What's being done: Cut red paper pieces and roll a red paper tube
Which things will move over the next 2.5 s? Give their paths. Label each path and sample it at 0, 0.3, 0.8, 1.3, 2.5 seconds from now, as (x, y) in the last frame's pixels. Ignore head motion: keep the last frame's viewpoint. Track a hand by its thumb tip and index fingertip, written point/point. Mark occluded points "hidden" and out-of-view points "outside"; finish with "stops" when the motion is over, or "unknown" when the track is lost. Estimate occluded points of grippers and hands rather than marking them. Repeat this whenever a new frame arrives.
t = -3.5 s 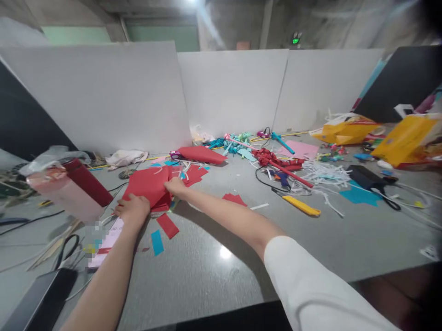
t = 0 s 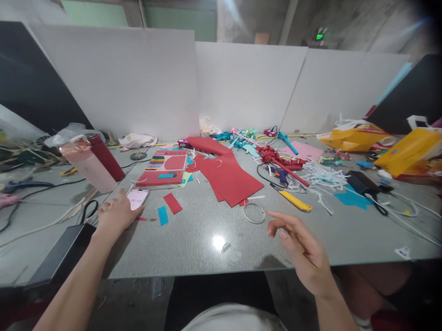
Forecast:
smartphone: (133, 201) (133, 201) (135, 194) (135, 188) (128, 194)
left hand: (143, 205)/(122, 195) (143, 202)/(124, 192) (143, 197)/(124, 182) (141, 189)/(126, 179) (215, 191)/(217, 185)
right hand: (282, 235)/(272, 217) (284, 236)/(273, 218) (284, 234)/(273, 219) (281, 231)/(271, 217) (251, 183)/(250, 186)

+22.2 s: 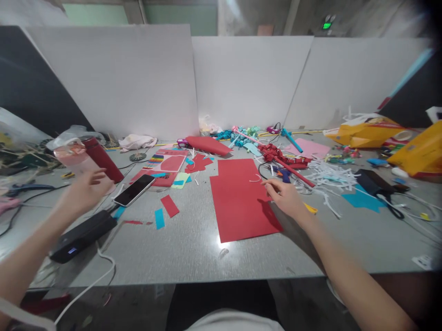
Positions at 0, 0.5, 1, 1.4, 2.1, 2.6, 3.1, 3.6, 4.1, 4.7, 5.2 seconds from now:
large red paper sheets: (241, 200) (241, 200) (241, 200) (237, 197) (239, 201) (238, 201) (233, 201) (228, 200) (220, 206) stops
thin white tape roll: hidden hidden hidden hidden hidden hidden hidden (256, 215) (250, 215) (274, 197) (276, 205)
right hand: (266, 185)/(261, 186) (263, 188)/(257, 189) (239, 208)/(239, 191) (240, 193)/(239, 183) (241, 195)/(249, 186) (247, 189)/(250, 180) (286, 169)/(286, 165) (251, 189)/(258, 196) (248, 207)/(247, 203) (269, 188)/(272, 188) (271, 213)/(273, 215)

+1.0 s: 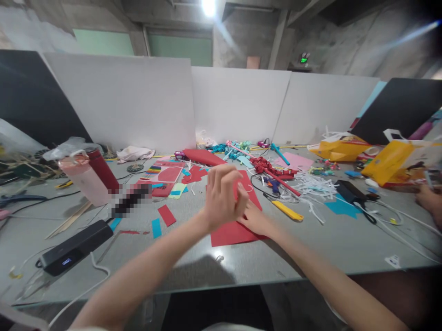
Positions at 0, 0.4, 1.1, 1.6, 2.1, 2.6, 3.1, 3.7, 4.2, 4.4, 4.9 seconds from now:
large red paper sheets: (233, 219) (232, 202) (234, 208) (233, 208) (228, 208) (224, 209) (217, 215) stops
thin white tape roll: hidden hidden hidden hidden hidden (250, 223) (245, 223) (266, 206) (268, 213) (267, 216) (267, 193)
left hand: (229, 187)/(233, 177) (202, 190)/(206, 187) (227, 196)/(224, 184) (221, 202)/(217, 188) unknown
right hand: (234, 216)/(234, 200) (235, 202)/(234, 193) (236, 204)/(243, 196) (242, 198)/(244, 190) (276, 180)/(276, 176) (245, 198)/(251, 205) (243, 215)/(242, 211) (261, 196)/(264, 197) (264, 220)/(265, 222) (262, 224)/(264, 227) (257, 191)/(256, 195)

